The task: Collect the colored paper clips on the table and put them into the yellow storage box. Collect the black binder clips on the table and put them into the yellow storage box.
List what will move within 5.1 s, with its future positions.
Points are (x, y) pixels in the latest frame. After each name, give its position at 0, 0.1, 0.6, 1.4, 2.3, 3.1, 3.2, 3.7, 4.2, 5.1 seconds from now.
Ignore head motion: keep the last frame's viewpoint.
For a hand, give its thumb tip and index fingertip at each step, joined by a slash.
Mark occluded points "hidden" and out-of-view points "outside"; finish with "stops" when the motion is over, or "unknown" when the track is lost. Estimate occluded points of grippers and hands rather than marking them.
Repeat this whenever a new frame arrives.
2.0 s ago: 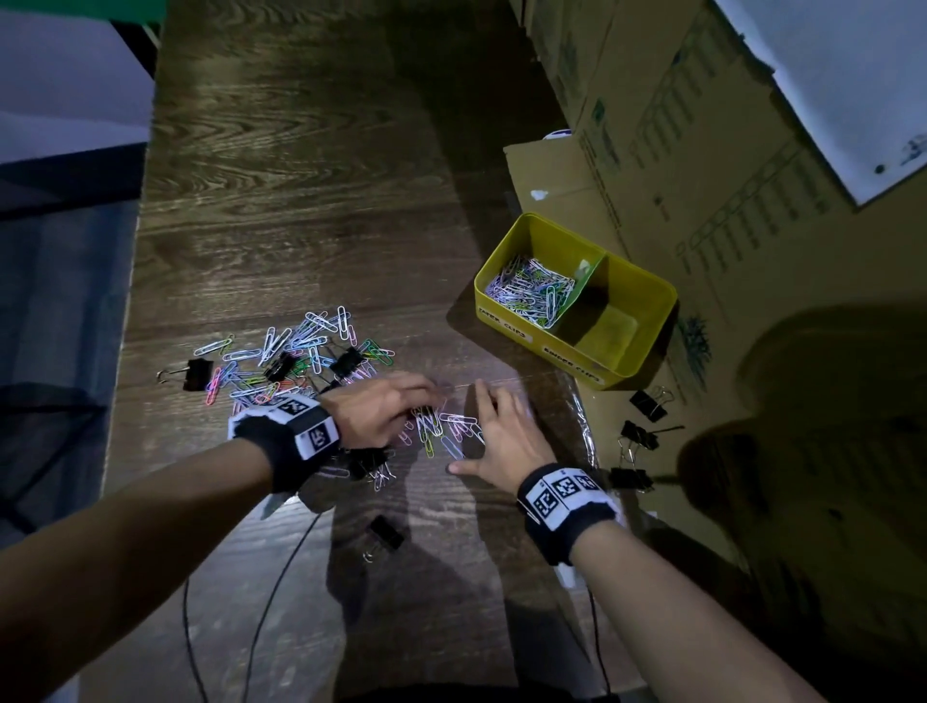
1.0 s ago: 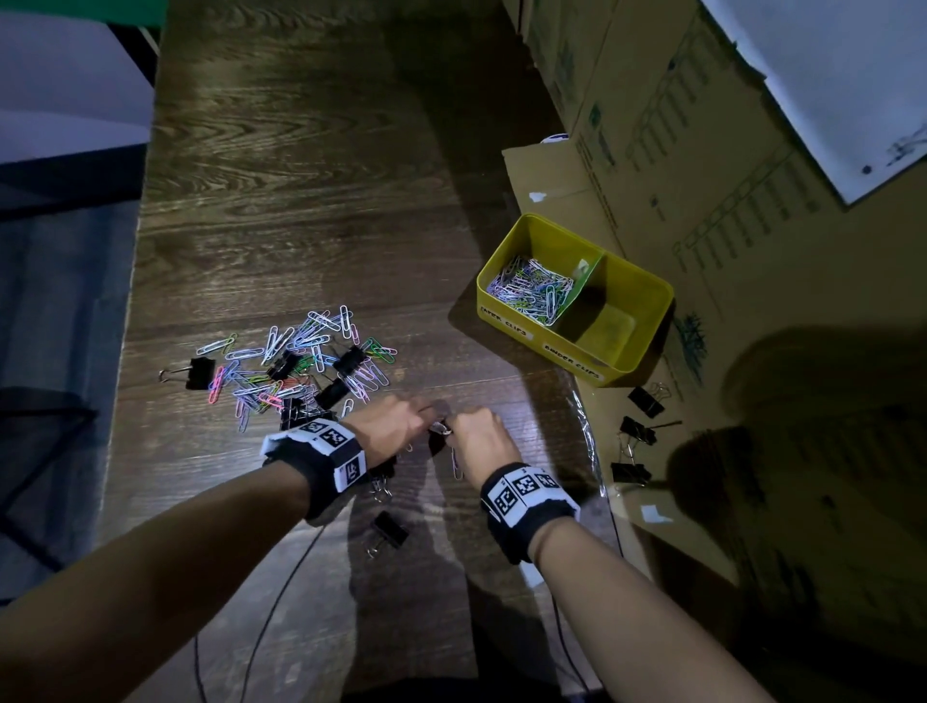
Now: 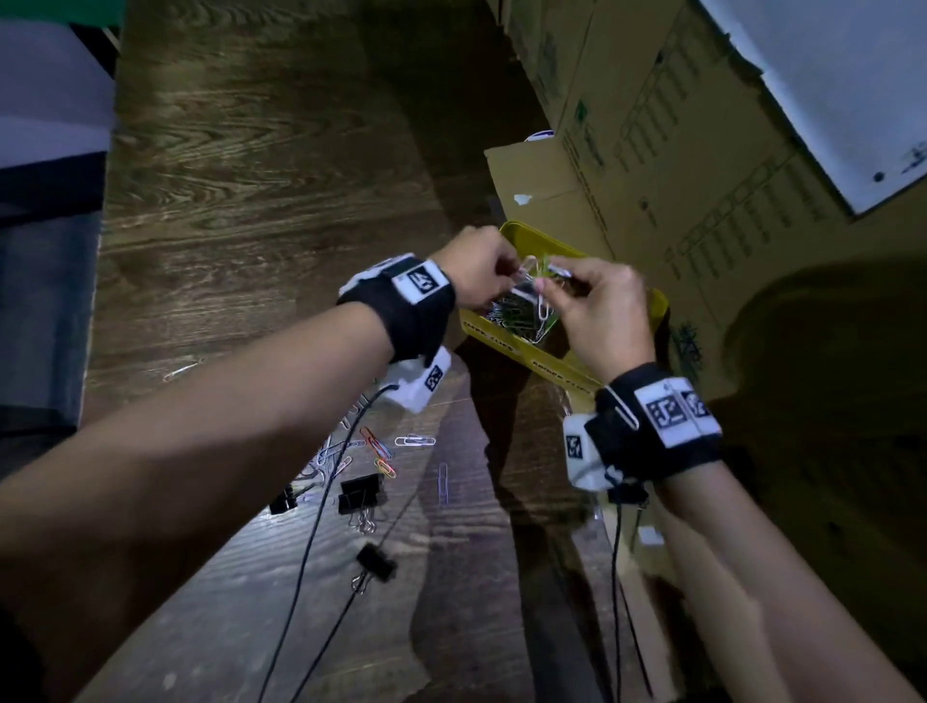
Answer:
yellow storage box: (562, 312) (562, 312) (562, 312) (562, 312) (562, 312) (562, 312) (562, 312) (562, 312) (490, 347) (489, 348)
bunch of colored paper clips: (550, 274) (550, 267) (486, 304) hidden hidden hidden hidden hidden hidden hidden
few red and orange paper clips: (380, 454) (380, 454) (380, 454) hidden hidden (499, 268) (527, 277) hidden hidden hidden
few pale paper clips: (414, 441) (414, 441) (414, 441) hidden (431, 479) (489, 400) (516, 339) (482, 317) hidden hidden
black binder clip: (256, 390) (256, 390) (256, 390) (256, 390) (256, 390) (256, 390) (256, 390) (256, 390) (254, 396) (228, 332)
black binder clip: (326, 382) (326, 382) (326, 382) (326, 382) (326, 382) (326, 382) (326, 382) (326, 382) (326, 382) (368, 415)
left hand: (513, 279)/(520, 278) (505, 293)/(515, 290) (359, 418)/(380, 419) (378, 459)/(390, 450) (376, 460)/(389, 442) (494, 275)/(493, 275) (517, 278)/(512, 280) (443, 377)/(482, 347) (262, 416)/(258, 378) (264, 413)/(261, 381)
right hand: (538, 281)/(550, 258) (539, 264)/(546, 242) (482, 309)/(477, 290) (435, 466)/(419, 442) (457, 475)/(448, 475) (485, 413)/(479, 411) (512, 349)/(506, 343) (486, 324)/(482, 311) (395, 361)/(395, 335) (367, 423)/(371, 408)

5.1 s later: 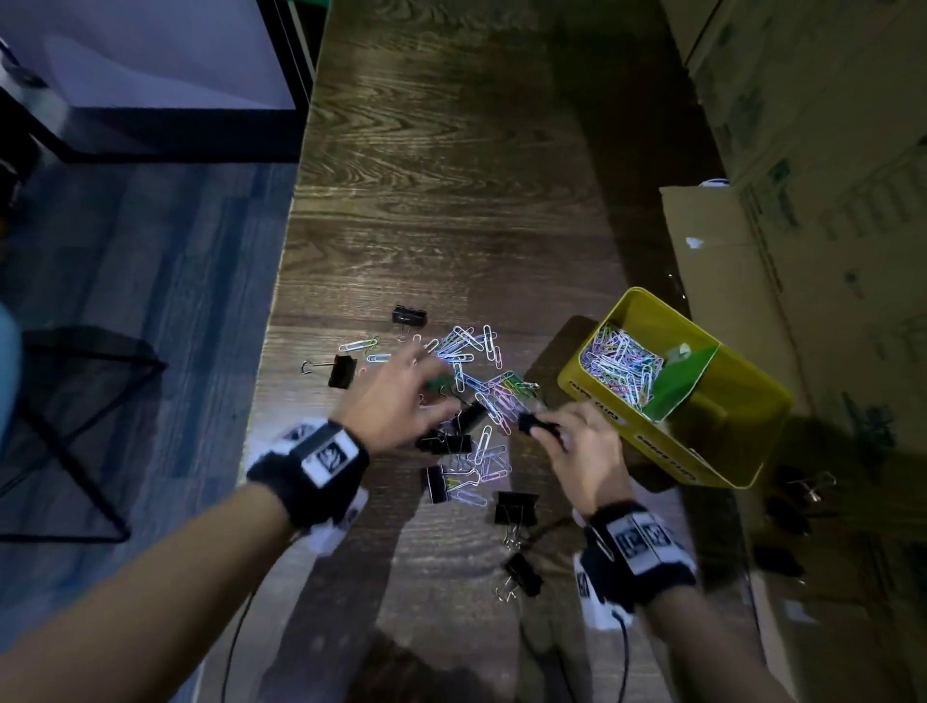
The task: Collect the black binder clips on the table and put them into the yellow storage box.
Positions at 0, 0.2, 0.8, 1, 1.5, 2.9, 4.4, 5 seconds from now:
tangle of blue and white paper clips: (461, 348) (461, 348) (461, 348) (461, 348) (461, 348) (461, 348) (483, 399) (552, 340)
black binder clip: (537, 426) (558, 454) (557, 450) stops
black binder clip: (516, 509) (516, 509) (516, 509) (516, 509) (529, 543) hidden hidden hidden
black binder clip: (523, 574) (523, 574) (523, 574) (523, 574) (532, 590) (558, 608) stops
black binder clip: (471, 416) (471, 416) (472, 428) (498, 418) (539, 524) hidden hidden hidden
black binder clip: (446, 442) (454, 453) (456, 458) (440, 457) (429, 509) (469, 527) stops
black binder clip: (435, 484) (435, 484) (434, 489) (434, 491) (403, 532) (472, 639) stops
left hand: (458, 406)/(450, 373) (467, 471)/(462, 418) (453, 476)/(459, 444) (439, 469)/(437, 447) (398, 544)/(385, 544) (477, 550)/(474, 512) (457, 403)/(456, 385) (524, 332)/(533, 315)
right hand: (536, 434)/(540, 419) (558, 471)/(565, 458) (481, 434)/(478, 415) (498, 430)/(498, 415) (532, 550)/(532, 535) (502, 483)/(492, 470) (515, 417)/(511, 400) (592, 373)/(600, 347)

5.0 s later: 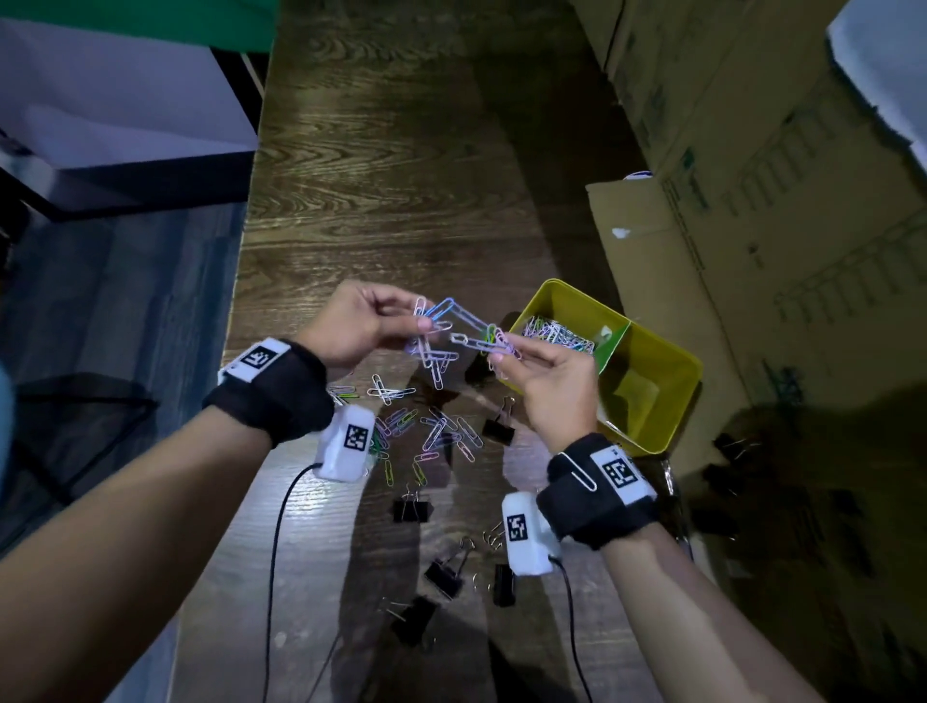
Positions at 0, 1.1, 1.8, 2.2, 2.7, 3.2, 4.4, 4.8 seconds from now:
tangle of blue and white paper clips: (461, 333) (554, 345) hidden hidden hidden hidden hidden hidden
bunch of colored paper clips: (427, 432) (427, 432) (386, 433) (402, 438) (405, 429) (459, 405) (630, 299) (543, 337)
left hand: (430, 329)/(436, 312) (442, 355)/(453, 328) (360, 472)/(378, 410) (391, 448)/(405, 422) (378, 438)/(377, 436) (367, 407)/(365, 396) (557, 351)/(562, 343) (463, 321)/(470, 317)
right hand: (497, 359)/(504, 335) (480, 385)/(469, 378) (397, 471)/(432, 402) (411, 462)/(416, 419) (434, 440)/(436, 424) (442, 409)/(445, 396) (598, 302)/(613, 290) (537, 337)/(530, 332)

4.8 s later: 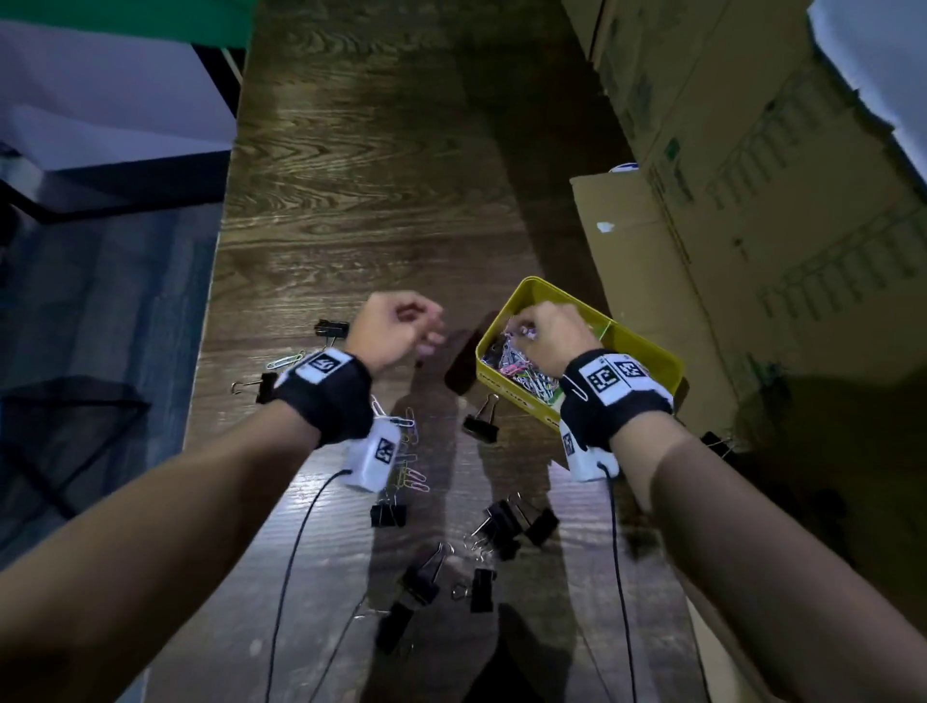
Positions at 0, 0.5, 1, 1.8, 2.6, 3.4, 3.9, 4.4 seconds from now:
bunch of green and white paper clips: hidden (390, 442) (385, 443) (395, 444) (450, 369) (515, 331) hidden hidden
black binder clip: (268, 387) (268, 387) (268, 387) (268, 387) (268, 387) (268, 387) (267, 391) (267, 334)
left hand: (438, 320)/(445, 317) (370, 459)/(373, 417) (366, 484)/(355, 411) (364, 444)/(376, 429) (416, 360)/(415, 359) (423, 330)/(431, 325) (275, 416)/(264, 390) (263, 351)/(262, 326)
right hand: (515, 335)/(509, 330) (421, 470)/(420, 473) (405, 483)/(403, 406) (407, 452)/(408, 444) (469, 399)/(472, 375) (519, 326)/(519, 316) (387, 440)/(394, 446) (347, 395)/(342, 395)

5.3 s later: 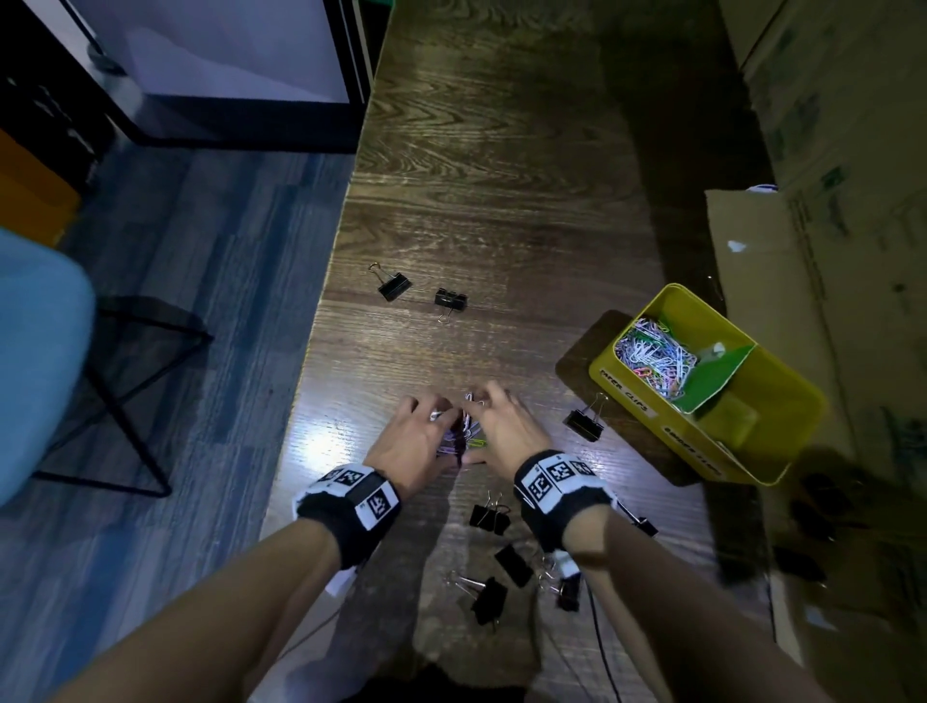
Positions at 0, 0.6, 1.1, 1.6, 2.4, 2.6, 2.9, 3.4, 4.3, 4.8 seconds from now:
bunch of pink and blue paper clips: (450, 431) (455, 436) (446, 409) (668, 325) hidden hidden hidden hidden hidden hidden
bunch of pastel paper clips: (471, 428) (467, 432) (507, 404) (645, 364) (613, 341) hidden hidden hidden hidden hidden
few blue and yellow paper clips: hidden hidden (488, 444) (488, 444) (488, 444) (488, 444) hidden hidden (686, 325) hidden
left hand: (459, 455)/(458, 405) (442, 437)/(451, 422) (448, 410)/(448, 411) (667, 324)/(670, 329) (531, 348)/(540, 349) (488, 412)/(492, 405) (471, 454)/(479, 433) (463, 459)/(472, 447) (687, 332)/(694, 322) (684, 433)/(702, 430)
right hand: (464, 462)/(457, 398) (501, 437)/(483, 422) (519, 411)/(526, 428) (682, 368)/(682, 375) (659, 363)/(655, 333) (575, 402)/(561, 386) (506, 462)/(497, 438) (515, 456)/(500, 434) (705, 331)/(695, 317) (874, 436)/(869, 414)

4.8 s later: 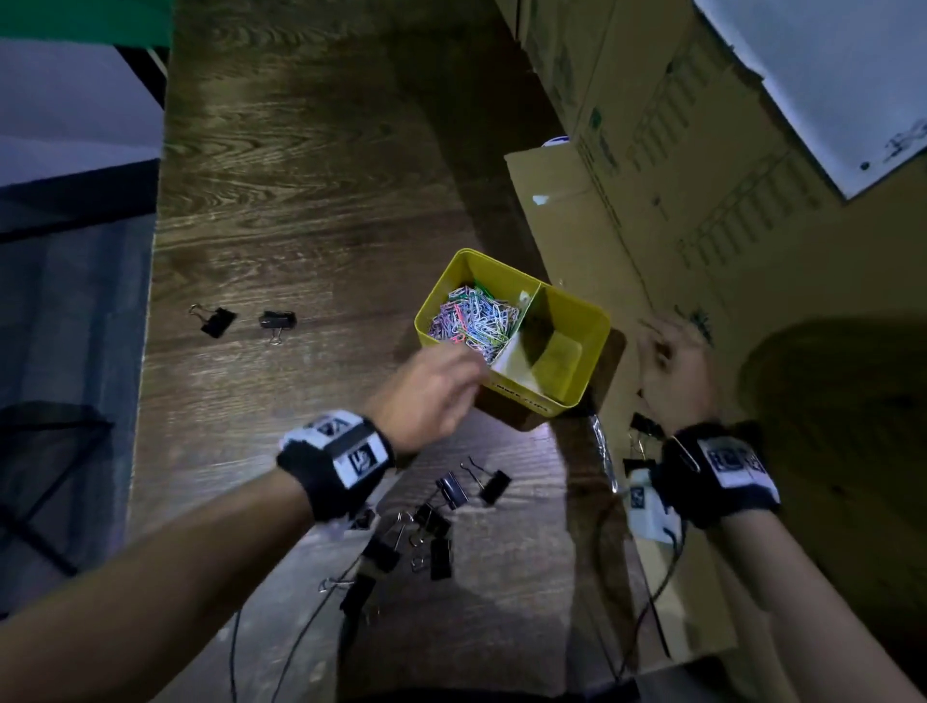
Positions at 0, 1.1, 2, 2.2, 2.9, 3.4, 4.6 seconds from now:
black binder clip: (217, 322) hidden hidden hidden (323, 510) (355, 513) (321, 527)
black binder clip: (277, 319) (277, 319) (339, 487) (353, 503) (364, 488) (380, 479) (380, 479)
black binder clip: (356, 594) (356, 594) (356, 594) (356, 594) (364, 579) (369, 568) (374, 577)
left hand: (475, 385)/(491, 377) (245, 340)/(234, 299) (332, 509)/(344, 464) (367, 601)/(370, 500) (409, 577)/(385, 491) (366, 535)/(360, 486) (309, 524)/(323, 524)
right hand: (645, 338)/(642, 320) (398, 433)/(416, 373) (374, 539)/(402, 438) (380, 586)/(382, 485) (432, 606)/(451, 472) (477, 540)/(471, 513) (469, 519)/(461, 504)

